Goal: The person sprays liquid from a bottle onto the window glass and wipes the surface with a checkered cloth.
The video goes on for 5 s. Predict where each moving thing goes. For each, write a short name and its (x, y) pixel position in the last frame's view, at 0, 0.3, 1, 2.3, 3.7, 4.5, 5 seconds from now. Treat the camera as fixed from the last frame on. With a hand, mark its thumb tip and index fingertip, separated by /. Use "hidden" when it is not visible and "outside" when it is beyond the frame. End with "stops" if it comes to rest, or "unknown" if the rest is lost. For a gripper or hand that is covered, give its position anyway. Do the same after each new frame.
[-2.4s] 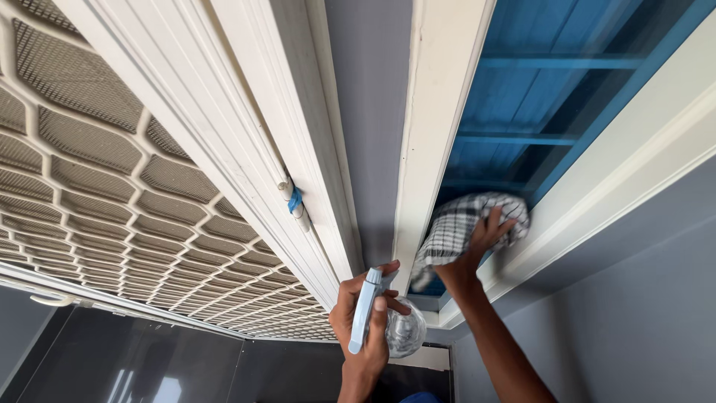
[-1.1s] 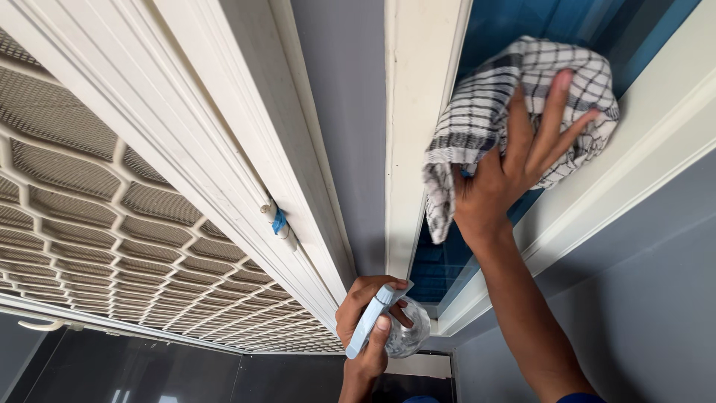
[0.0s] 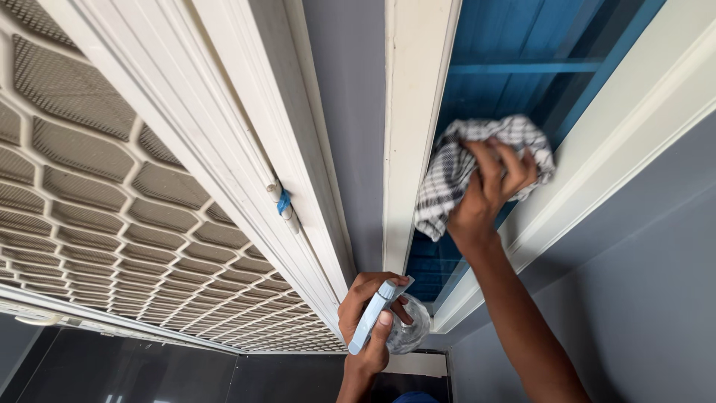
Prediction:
checkered cloth: (481, 166) (483, 152) (473, 170) (507, 101) (499, 102) (467, 183) (499, 112)
clear spray bottle with pale blue trigger: (394, 321) (389, 336) (378, 346) (380, 335) (386, 326) (390, 324) (398, 323)
left hand: (386, 307)/(393, 278) (379, 320)/(387, 292) (370, 331)/(379, 302) (371, 322)/(379, 295) (365, 316)/(370, 290) (368, 314)/(375, 289) (378, 312)/(384, 287)
right hand: (464, 164)/(463, 166) (464, 161)/(461, 153) (439, 176)/(456, 161) (437, 127)/(461, 108) (423, 129)/(455, 140) (415, 198)/(444, 176) (435, 142)/(462, 152)

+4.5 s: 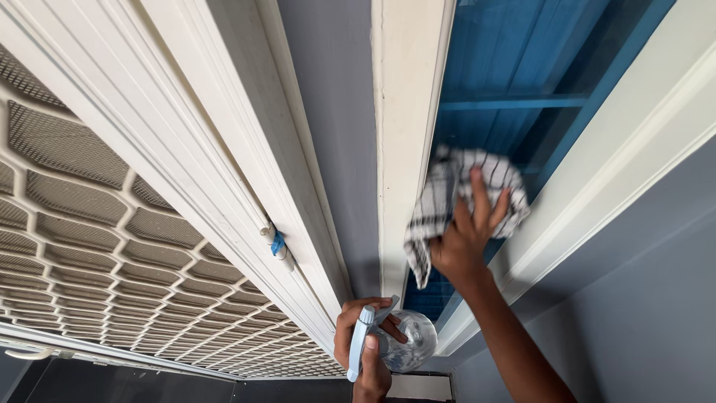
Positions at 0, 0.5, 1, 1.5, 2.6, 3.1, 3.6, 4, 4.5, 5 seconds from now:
checkered cloth: (463, 201) (489, 136) (491, 179) (478, 232) (450, 281) (504, 317) (525, 329) (534, 305) (453, 246) (484, 183)
clear spray bottle with pale blue trigger: (392, 339) (399, 339) (401, 340) (402, 344) (407, 349) (426, 371) (423, 366) (403, 355) (387, 328) (385, 329)
left hand: (370, 330)/(376, 305) (379, 327)/(385, 303) (380, 331)/(385, 306) (380, 332)/(386, 307) (394, 342)/(402, 312) (435, 356)/(437, 331) (429, 348)/(431, 328) (400, 338)/(401, 315) (376, 318)/(380, 297) (371, 317)/(377, 296)
right hand: (414, 216)/(441, 195) (430, 164)/(457, 173) (442, 196)/(465, 191) (440, 237)/(465, 215) (445, 275)/(447, 256) (512, 317)/(497, 305) (545, 345)/(532, 318) (484, 316)/(510, 296) (418, 251)/(473, 229) (455, 187)/(518, 178)

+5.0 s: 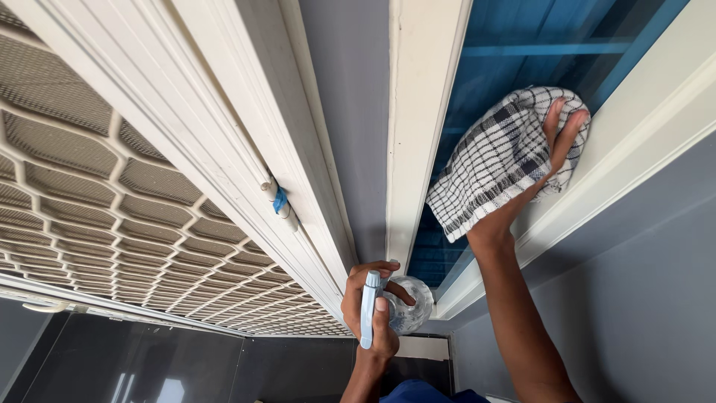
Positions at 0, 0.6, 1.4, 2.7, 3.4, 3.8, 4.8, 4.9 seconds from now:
checkered cloth: (507, 154) (494, 179) (515, 143) (485, 173) (505, 190) (505, 185) (445, 239) (443, 243)
clear spray bottle with pale blue trigger: (393, 307) (386, 312) (393, 315) (403, 312) (410, 308) (410, 309) (401, 299) (401, 299)
left hand: (379, 294)/(385, 272) (377, 296)/(377, 279) (388, 300)/(390, 279) (397, 290)/(398, 274) (404, 289)/(407, 273) (404, 289)/(408, 273) (394, 278)/(393, 264) (395, 278)/(394, 264)
right hand: (473, 158)/(547, 149) (470, 171)/(546, 155) (477, 135)/(523, 96) (445, 171)/(482, 135) (470, 184)/(526, 155) (472, 175)/(534, 157) (421, 237)/(436, 211) (414, 245)/(424, 222)

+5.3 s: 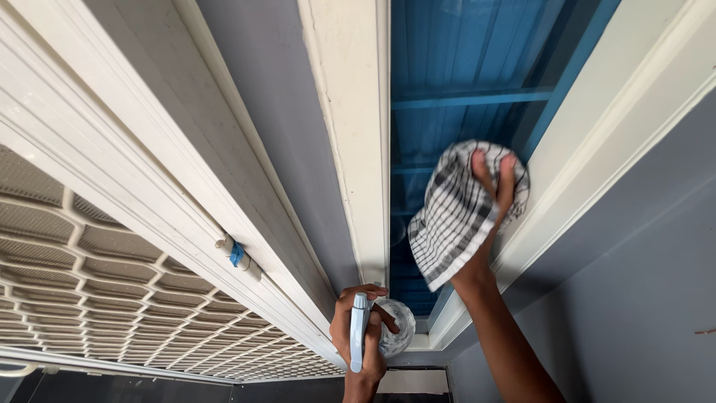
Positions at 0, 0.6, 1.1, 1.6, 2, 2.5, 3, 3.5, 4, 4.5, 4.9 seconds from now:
checkered cloth: (465, 207) (461, 224) (452, 256) (534, 324) (540, 325) (496, 320) (437, 263) (462, 183) (440, 236) (460, 170) (459, 194)
clear spray bottle with pale blue trigger: (379, 329) (382, 336) (380, 347) (400, 354) (411, 361) (389, 359) (380, 363) (384, 349) (379, 338) stops
left hand: (372, 310)/(371, 295) (375, 317)/(375, 300) (375, 325)/(376, 309) (405, 339)/(407, 319) (419, 347)/(423, 326) (390, 335)/(391, 319) (378, 336)/(378, 317) (381, 327)/(378, 311) (376, 316)/(374, 303) (374, 318)/(373, 301) (379, 316)/(379, 301)
right hand: (430, 205)/(458, 179) (427, 217)/(484, 180) (420, 262)/(464, 228) (494, 315)/(545, 302) (501, 316)/(551, 306) (460, 311)/(506, 289) (395, 275)/(435, 248) (402, 197)/(446, 173) (396, 246)/(444, 237) (398, 180)/(434, 141) (405, 196)/(453, 183)

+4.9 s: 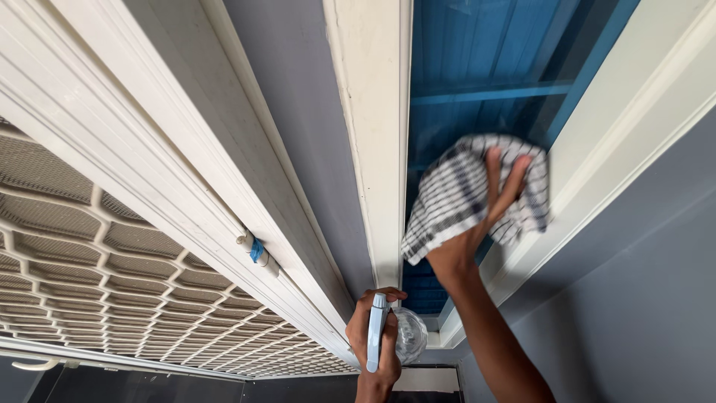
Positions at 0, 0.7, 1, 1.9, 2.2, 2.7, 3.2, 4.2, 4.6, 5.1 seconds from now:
checkered cloth: (477, 190) (499, 160) (504, 96) (543, 75) (565, 72) (541, 99) (486, 164) (444, 231) (484, 219) (447, 281)
clear spray bottle with pale blue trigger: (394, 335) (399, 335) (405, 337) (403, 340) (404, 342) (400, 345) (403, 347) (401, 360) (403, 364) (414, 372)
left hand: (392, 311)/(392, 296) (396, 314)/(396, 298) (403, 315)/(403, 298) (403, 316)/(401, 303) (402, 321)/(401, 305) (398, 322)/(397, 305) (400, 328)/(399, 310) (399, 337)/(396, 322) (400, 339)/(397, 326) (418, 347)/(416, 330)
right hand: (421, 192)/(472, 179) (427, 166)/(462, 126) (399, 130)/(425, 64) (445, 94)/(473, 46) (466, 108)/(507, 39) (437, 128)/(488, 64) (398, 205)/(431, 146) (409, 240)/(413, 217) (439, 227)/(461, 207) (418, 295)/(433, 263)

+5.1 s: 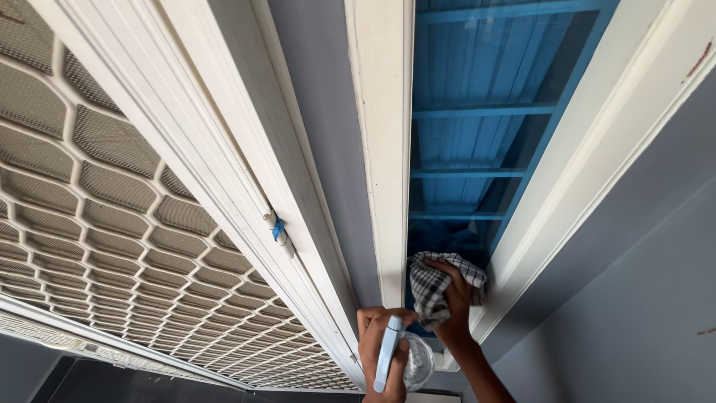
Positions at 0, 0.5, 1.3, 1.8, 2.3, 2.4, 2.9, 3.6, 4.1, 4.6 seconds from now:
checkered cloth: (444, 284) (447, 320) (425, 304) (424, 304) (333, 288) (338, 265) (454, 213) (479, 128) (497, 44) (491, 70)
clear spray bottle with pale blue trigger: (403, 357) (420, 378) (424, 379) (448, 371) (496, 362) (504, 354) (524, 347) (522, 348) (513, 347) (511, 347)
left hand: (408, 334)/(409, 321) (427, 362)/(437, 340) (428, 349)/(425, 311) (453, 392)/(416, 301) (392, 357)/(339, 310) (419, 339)/(377, 296) (481, 251)/(495, 222) (521, 180)/(520, 159) (538, 89)/(531, 82) (522, 105)/(508, 115)
right hand: (417, 296)/(432, 267) (463, 326)/(452, 323) outside/(440, 333) (426, 377)/(449, 324) (476, 339)/(487, 301) (483, 332)/(488, 296) (504, 324)/(505, 300) (502, 332)/(509, 300) (497, 331)/(513, 290) (491, 330)/(506, 288)

